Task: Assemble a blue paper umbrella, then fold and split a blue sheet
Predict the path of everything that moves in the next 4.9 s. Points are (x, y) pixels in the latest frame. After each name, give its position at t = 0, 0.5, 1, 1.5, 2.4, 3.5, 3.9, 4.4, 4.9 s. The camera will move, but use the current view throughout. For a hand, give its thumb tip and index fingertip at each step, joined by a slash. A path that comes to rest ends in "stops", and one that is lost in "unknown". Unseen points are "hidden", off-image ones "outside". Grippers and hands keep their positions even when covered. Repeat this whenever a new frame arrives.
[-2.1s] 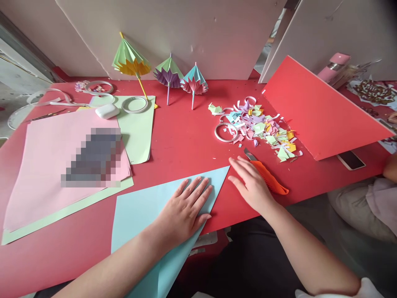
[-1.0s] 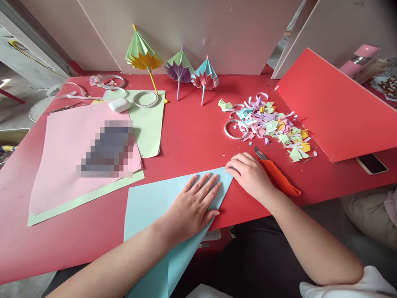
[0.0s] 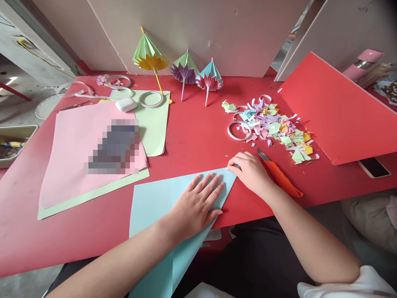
right hand: (229, 166)/(230, 169) (229, 166)/(230, 169) (235, 212)/(220, 208) (232, 211)/(219, 212) (242, 195)/(229, 193) (253, 167)/(244, 157) (224, 178)/(220, 167) (222, 169)/(221, 171) (221, 168)/(222, 171)

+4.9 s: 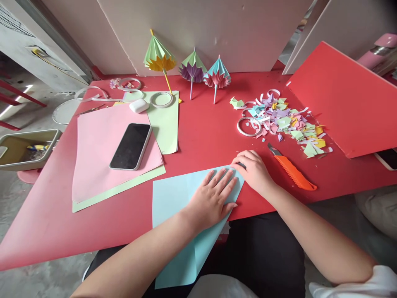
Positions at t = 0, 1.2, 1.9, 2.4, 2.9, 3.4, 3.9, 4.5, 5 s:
right hand: (233, 163)/(234, 166) (259, 171)/(245, 165) (246, 164)/(242, 164) (240, 160)/(240, 162) (239, 160)/(241, 163) (240, 161)/(243, 161) (253, 183)/(245, 179) (254, 173)/(248, 166) (256, 179)/(247, 176)

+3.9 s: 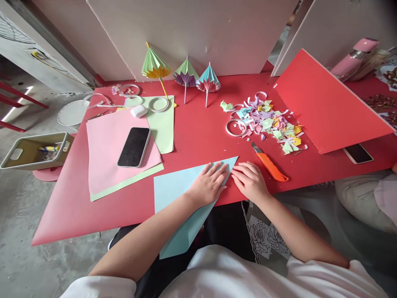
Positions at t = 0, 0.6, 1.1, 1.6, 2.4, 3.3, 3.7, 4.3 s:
light blue paper sheet: (186, 196) (186, 197) (186, 198) (186, 198) (189, 189) (217, 155) (223, 153) (214, 139)
left hand: (226, 187)/(229, 172) (226, 187)/(233, 174) (227, 188)/(233, 172) (226, 190)/(230, 179) (215, 205)/(225, 193) (242, 192)/(228, 176) (245, 191)/(230, 174) (225, 176)/(222, 163)
right hand: (235, 176)/(230, 173) (237, 169)/(233, 163) (238, 173)/(232, 170) (236, 173)/(231, 170) (236, 177)/(233, 172) (253, 190)/(252, 181) (254, 194)/(254, 185) (232, 180)/(228, 172)

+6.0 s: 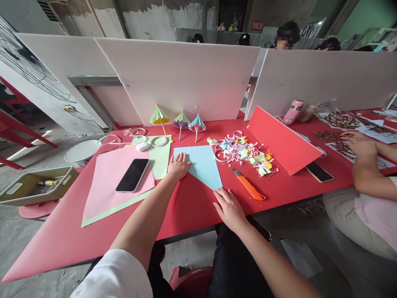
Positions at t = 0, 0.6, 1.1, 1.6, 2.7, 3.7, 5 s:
left hand: (190, 162)/(185, 154) (181, 150)/(174, 141) (214, 200)/(214, 180) (209, 188)/(206, 174) (197, 197)/(196, 181) (146, 177)/(138, 174) (135, 193)/(117, 179)
right hand: (217, 202)/(212, 192) (216, 202)/(213, 192) (228, 201)/(222, 197) (200, 173)/(196, 168) (196, 177)/(196, 167) stops

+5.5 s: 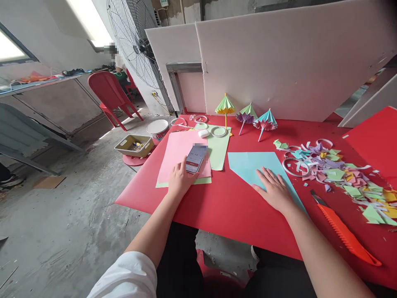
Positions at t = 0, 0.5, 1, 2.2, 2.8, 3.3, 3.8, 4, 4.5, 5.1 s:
light blue paper sheet: (262, 173) (259, 171) (260, 182) (254, 177) stops
left hand: (197, 172)/(185, 156) (250, 193)/(250, 178) (251, 196)/(250, 179) (255, 205)/(251, 181) unknown
right hand: (255, 184)/(257, 171) (254, 181)/(254, 171) (264, 202)/(263, 191) (270, 176)/(268, 170) (260, 169)/(262, 170) (264, 174)/(268, 175) (264, 174)/(267, 175) (265, 174)/(267, 174) (255, 187)/(248, 180) (255, 188)/(249, 180)

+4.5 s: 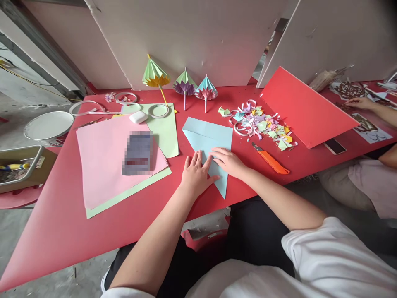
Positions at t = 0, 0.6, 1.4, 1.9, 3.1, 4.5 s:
left hand: (218, 175)/(210, 155) (223, 201)/(216, 179) (227, 184)/(220, 167) (228, 185)/(216, 167) unknown
right hand: (215, 158)/(207, 154) (215, 159)/(208, 154) (216, 159)/(209, 154) (219, 162)/(208, 162) (188, 133)/(182, 135) (185, 133)/(179, 125)

